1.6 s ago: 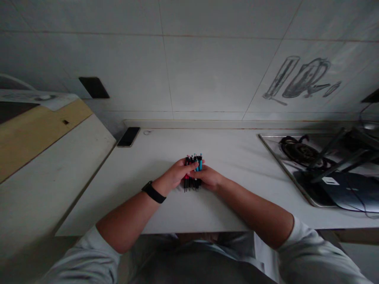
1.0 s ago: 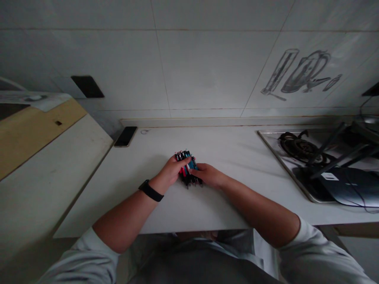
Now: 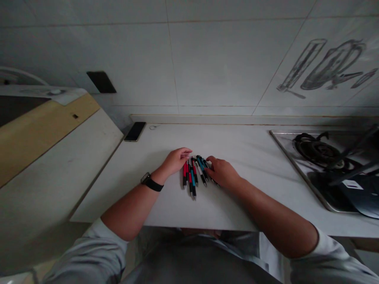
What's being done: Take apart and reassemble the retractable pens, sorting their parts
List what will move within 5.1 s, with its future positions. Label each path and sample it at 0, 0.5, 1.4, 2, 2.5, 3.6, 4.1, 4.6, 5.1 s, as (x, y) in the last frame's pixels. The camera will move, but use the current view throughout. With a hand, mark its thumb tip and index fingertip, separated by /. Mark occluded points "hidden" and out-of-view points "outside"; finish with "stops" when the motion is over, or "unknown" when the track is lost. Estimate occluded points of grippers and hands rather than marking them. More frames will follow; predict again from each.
bunch of retractable pens: (195, 174) (195, 173) (196, 175) (198, 178) (198, 183) stops
blue pen (upper barrel): hidden hidden hidden hidden (213, 184) (221, 180) (215, 163) (200, 156) (197, 152)
left hand: (189, 157)/(193, 153) (187, 168)/(190, 160) (193, 177)/(193, 166) (199, 180)/(199, 162) (204, 178)/(205, 162) (202, 171)/(206, 162) (198, 165)/(202, 158) (192, 156)/(193, 156) (189, 154)/(191, 152)
right hand: (206, 168)/(207, 162) (208, 164)/(209, 158) (200, 160)/(200, 157) (200, 162)/(201, 159) (209, 169)/(208, 166) (215, 166)/(213, 161) (213, 165)/(212, 163) (205, 158)/(203, 155) (209, 155)/(206, 153)

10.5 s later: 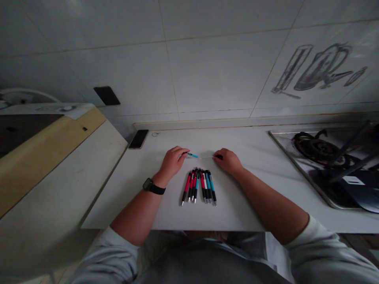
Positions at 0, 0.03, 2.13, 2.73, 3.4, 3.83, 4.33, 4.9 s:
blue pen (upper barrel): (192, 155) (191, 154) hidden (149, 167) stops
black pen grip section: (219, 156) (219, 156) (217, 155) (203, 160) (194, 152) (192, 152) (193, 154) (194, 155)
thin white ink refill: (208, 156) (208, 156) (213, 145) (205, 149) (193, 144) (192, 144) (194, 147) (195, 148)
right hand: (215, 158)/(214, 158) (215, 158)/(214, 158) (214, 151)/(214, 152) (202, 156)/(203, 156) (203, 159)/(201, 160) (236, 140)/(233, 139) (238, 142)/(236, 141) (235, 144)/(234, 143)

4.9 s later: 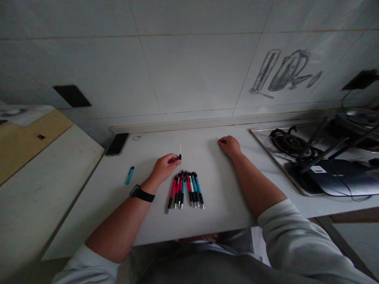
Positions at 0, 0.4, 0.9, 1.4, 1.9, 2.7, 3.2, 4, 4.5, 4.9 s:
black pen grip section: (179, 158) (181, 159) (180, 159) (183, 161) (175, 160) (173, 162) (174, 162) (169, 158) stops
thin white ink refill: (180, 150) (183, 151) (182, 151) (187, 158) (188, 155) (204, 142) (201, 146) (195, 146) stops
tiny white plastic pen part: hidden hidden (223, 142) (212, 143) stops
small pen spring: hidden hidden hidden hidden hidden (181, 158) (181, 158) (175, 152) (189, 145) (186, 148)
left hand: (180, 162)/(179, 160) (181, 162)/(180, 161) (181, 162)/(180, 160) (183, 163)/(184, 161) (181, 161)/(182, 158) (179, 161)/(180, 162) (180, 162)/(181, 162) (175, 155)/(176, 156) (178, 157)/(179, 157) (178, 158)/(179, 158)
right hand: (220, 143)/(219, 142) (216, 143)/(215, 143) (213, 141)/(213, 139) (190, 156)/(190, 156) (196, 150)/(196, 151) (203, 136)/(203, 133) (200, 141)/(200, 139) (175, 151)/(177, 151) (189, 143)/(188, 143) (188, 148)/(186, 146)

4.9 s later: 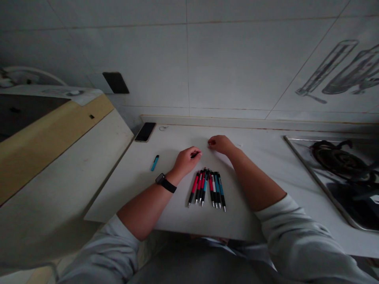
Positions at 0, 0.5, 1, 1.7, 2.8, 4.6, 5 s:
black pen grip section: (194, 155) (194, 155) (194, 155) (206, 154) (204, 154) (203, 158) (203, 160)
left hand: (201, 155)/(202, 154) (200, 154)/(201, 155) (201, 155)/(202, 153) (202, 157)/(202, 153) (199, 152)/(197, 158) (172, 144)/(173, 139) (201, 167)/(210, 159)
right hand: (210, 146)/(208, 144) (207, 146)/(206, 144) (210, 144)/(208, 144) (209, 155)/(209, 158) (208, 155)/(208, 158) (206, 157)/(206, 152) (207, 159)/(208, 149)

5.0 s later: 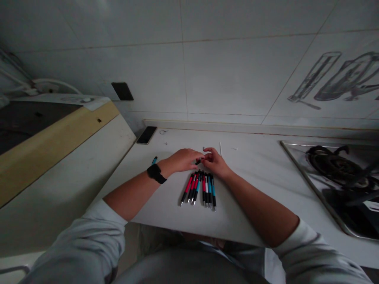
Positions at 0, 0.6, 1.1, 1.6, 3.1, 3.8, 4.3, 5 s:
black pen grip section: (198, 162) (178, 143) stops
blue pen with black grip: (213, 192) (213, 192) (213, 192) (213, 192) (214, 191) (221, 189) (205, 165) (203, 157)
left hand: (197, 169)/(205, 162) (179, 149)/(178, 142) (182, 149)/(181, 142) (181, 149)/(181, 142) (194, 163)/(195, 163) (194, 164)/(196, 164) (201, 169)/(203, 164) (195, 159)/(195, 157)
right hand: (202, 161)/(204, 152) (201, 161)/(201, 152) (201, 162)/(200, 154) (201, 163)/(200, 154) (214, 172)/(212, 170) (216, 174)/(214, 170) (206, 171)/(203, 161) (211, 159)/(209, 158)

